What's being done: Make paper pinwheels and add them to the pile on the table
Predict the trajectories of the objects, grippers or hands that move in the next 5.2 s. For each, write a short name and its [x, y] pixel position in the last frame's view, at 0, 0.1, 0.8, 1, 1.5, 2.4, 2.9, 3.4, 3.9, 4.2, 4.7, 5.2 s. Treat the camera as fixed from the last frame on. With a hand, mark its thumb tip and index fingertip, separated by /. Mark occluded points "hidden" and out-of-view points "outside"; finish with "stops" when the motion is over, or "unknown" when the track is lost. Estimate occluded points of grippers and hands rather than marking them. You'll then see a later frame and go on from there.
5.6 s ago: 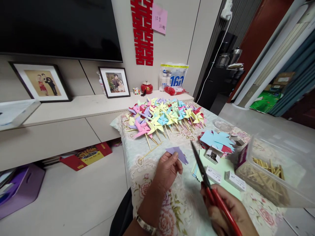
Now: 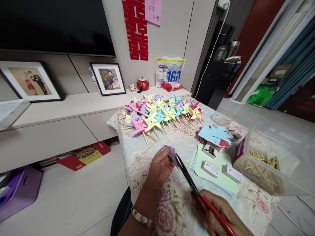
red-handled scissors: hidden [200, 197] [202, 194] [192, 180] [185, 197] [189, 202] stops
purple paper square: [173, 156] [172, 156] [171, 153] [166, 150] [166, 151] [179, 148] [178, 148] [176, 147] [178, 148] [180, 150] [184, 152] [186, 153]
left hand: [171, 150]/[168, 150] [171, 150]/[168, 150] [167, 147]/[165, 147] [162, 146]/[160, 146] [163, 147]/[161, 147] [180, 151]/[174, 141] [179, 149]/[175, 143] [177, 149]/[173, 148] [172, 147]/[172, 150] [172, 147]/[171, 150] [179, 151]/[177, 148] [181, 151]/[182, 149]

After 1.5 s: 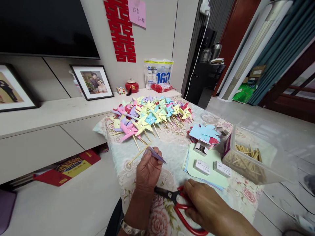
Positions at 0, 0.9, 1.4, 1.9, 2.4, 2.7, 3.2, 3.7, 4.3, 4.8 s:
red-handled scissors: [179, 199] [183, 205] stops
purple paper square: [157, 155] [170, 150] [169, 150] [167, 149] [170, 150] [172, 152] [176, 154] [177, 154] [169, 151] [170, 145]
left hand: [153, 150]/[151, 151] [171, 153]/[165, 143] [170, 151]/[166, 145] [168, 151]/[165, 150] [163, 150]/[163, 153] [163, 149]/[163, 152] [170, 153]/[169, 150] [172, 153]/[174, 151] [170, 152]/[170, 150] [163, 148]/[165, 146]
right hand: [194, 212]/[186, 201] [172, 146]/[172, 146] [172, 143]/[168, 146] [169, 151]/[167, 145] [174, 143]/[174, 150] [172, 147]/[173, 148] [174, 153]/[172, 144] [176, 154]/[172, 144] [174, 147]/[173, 147] [175, 143]/[177, 142]

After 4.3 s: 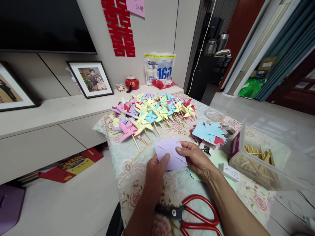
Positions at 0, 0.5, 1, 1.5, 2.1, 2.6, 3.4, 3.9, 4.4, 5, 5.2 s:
purple paper square: [170, 153] [171, 147] [165, 147] [163, 148] [163, 149] [159, 149] [159, 147] [160, 147] [162, 148] stops
left hand: [171, 154]/[171, 152] [163, 150]/[166, 148] [170, 152]/[168, 150] [168, 152]/[167, 153] [166, 150]/[163, 149] [163, 150]/[161, 147] [163, 151]/[162, 148] [164, 151]/[163, 151] [166, 152]/[166, 152] [169, 153]/[168, 157] [168, 153]/[168, 158]
right hand: [176, 150]/[175, 149] [177, 145]/[179, 143] [171, 149]/[171, 146] [171, 148]/[172, 150] [173, 146]/[174, 150] [171, 153]/[168, 153] [166, 161]/[162, 164] [167, 156]/[168, 161] [168, 154]/[171, 159] stops

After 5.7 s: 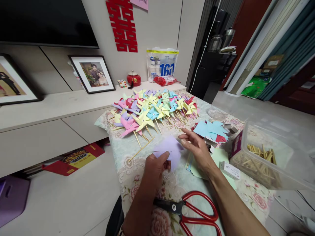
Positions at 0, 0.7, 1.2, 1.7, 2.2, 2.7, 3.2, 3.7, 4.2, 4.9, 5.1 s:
purple paper square: [169, 150] [173, 152] [178, 146] [176, 147] [170, 145] [169, 145] [169, 145] [170, 146] stops
left hand: [172, 152]/[171, 155] [176, 155]/[173, 155] [183, 150]/[180, 146] [179, 150]/[177, 145] [171, 147]/[169, 147] [171, 147]/[168, 148] [172, 148]/[170, 147] [173, 149]/[172, 149] [174, 150]/[174, 148] stops
right hand: [181, 141]/[181, 131] [176, 156]/[176, 133] [180, 147]/[182, 131] [180, 149]/[178, 134] [179, 149]/[177, 132] [179, 153]/[173, 153] [178, 153]/[171, 153] [176, 152]/[179, 157] [178, 152]/[181, 156] stops

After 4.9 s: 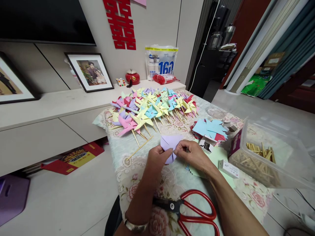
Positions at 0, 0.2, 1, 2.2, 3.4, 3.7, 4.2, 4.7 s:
right hand: [176, 151]/[179, 155] [177, 151]/[179, 155] [177, 152]/[179, 155] [178, 149]/[178, 153] [174, 151]/[178, 153] [180, 139]/[180, 143] [177, 143]/[180, 131] [180, 141]/[180, 134]

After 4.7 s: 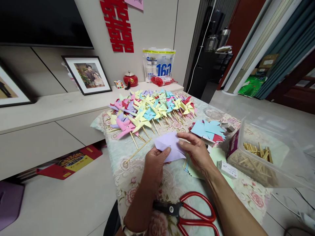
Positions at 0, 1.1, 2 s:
left hand: [173, 148]/[169, 145] [179, 154]/[175, 147] [175, 150]/[174, 148]
right hand: [178, 142]/[178, 135] [176, 149]/[176, 152] [176, 149]/[176, 151]

